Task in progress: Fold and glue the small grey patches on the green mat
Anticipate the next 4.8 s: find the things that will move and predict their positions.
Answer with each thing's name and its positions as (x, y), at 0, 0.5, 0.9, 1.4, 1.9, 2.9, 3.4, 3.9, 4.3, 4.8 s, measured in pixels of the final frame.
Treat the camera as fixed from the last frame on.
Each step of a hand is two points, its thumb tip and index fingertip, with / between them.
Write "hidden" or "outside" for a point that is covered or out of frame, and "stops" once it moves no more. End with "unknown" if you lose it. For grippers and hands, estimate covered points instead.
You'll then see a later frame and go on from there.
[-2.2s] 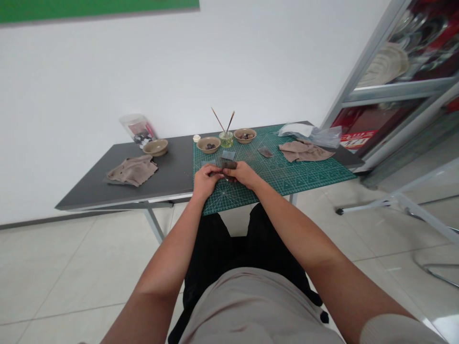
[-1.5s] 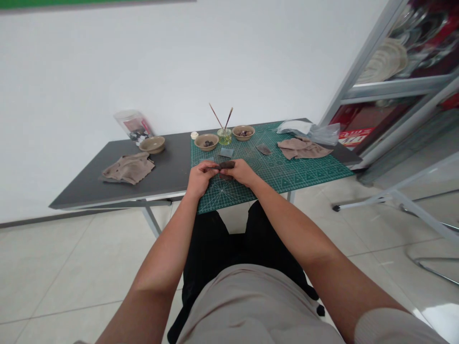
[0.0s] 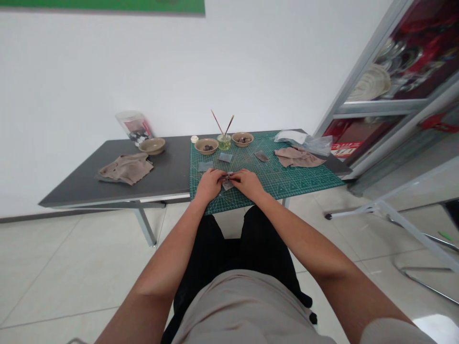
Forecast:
brownish-grey patch: (227, 184) (227, 184) (227, 184) (227, 184) (227, 184) (227, 184) (227, 180) (239, 160) (242, 166) (254, 149)
small dark brown piece: (225, 177) (225, 177) (225, 176) (225, 175) (226, 176) (227, 174) (215, 172) stops
left hand: (223, 179)/(229, 177) (220, 179)/(228, 172) (220, 180)/(224, 173) (219, 180)/(223, 175) (219, 180)/(223, 175) (223, 178)/(230, 172) (218, 172)/(219, 169) stops
right hand: (230, 181)/(226, 180) (228, 182)/(225, 182) (229, 183)/(226, 182) (230, 179)/(228, 179) (232, 180)/(231, 180) (228, 176)/(230, 173) (227, 181)/(226, 169) (239, 159)/(238, 157) (246, 168)/(241, 162) (253, 154)/(252, 149)

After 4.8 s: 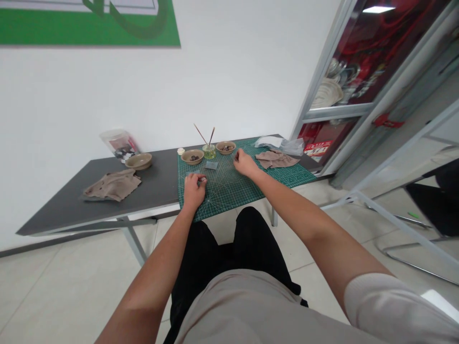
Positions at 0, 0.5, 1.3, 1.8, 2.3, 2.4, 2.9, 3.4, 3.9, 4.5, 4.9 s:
blue-grey patch with white back: (212, 164) (212, 164) (212, 164) (211, 162) (214, 176) (215, 176) (220, 174) (215, 170) (212, 182) (214, 183) (214, 185)
right hand: (236, 161)/(235, 156) (227, 164)/(235, 155) (221, 163)/(221, 157) (212, 164)/(213, 167) (213, 176)/(217, 173) (213, 178)/(216, 176) (215, 175)/(216, 175) (216, 174)/(217, 175) (208, 182)/(212, 183) stops

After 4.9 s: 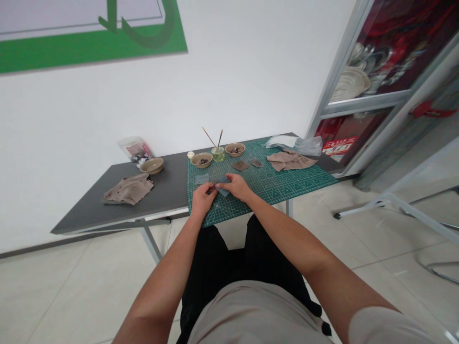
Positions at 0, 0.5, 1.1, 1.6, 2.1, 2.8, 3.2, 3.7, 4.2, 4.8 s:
blue-grey patch with white back: (223, 189) (228, 181) (223, 185) (224, 185) (223, 185) (225, 182) (223, 186) (223, 185) stops

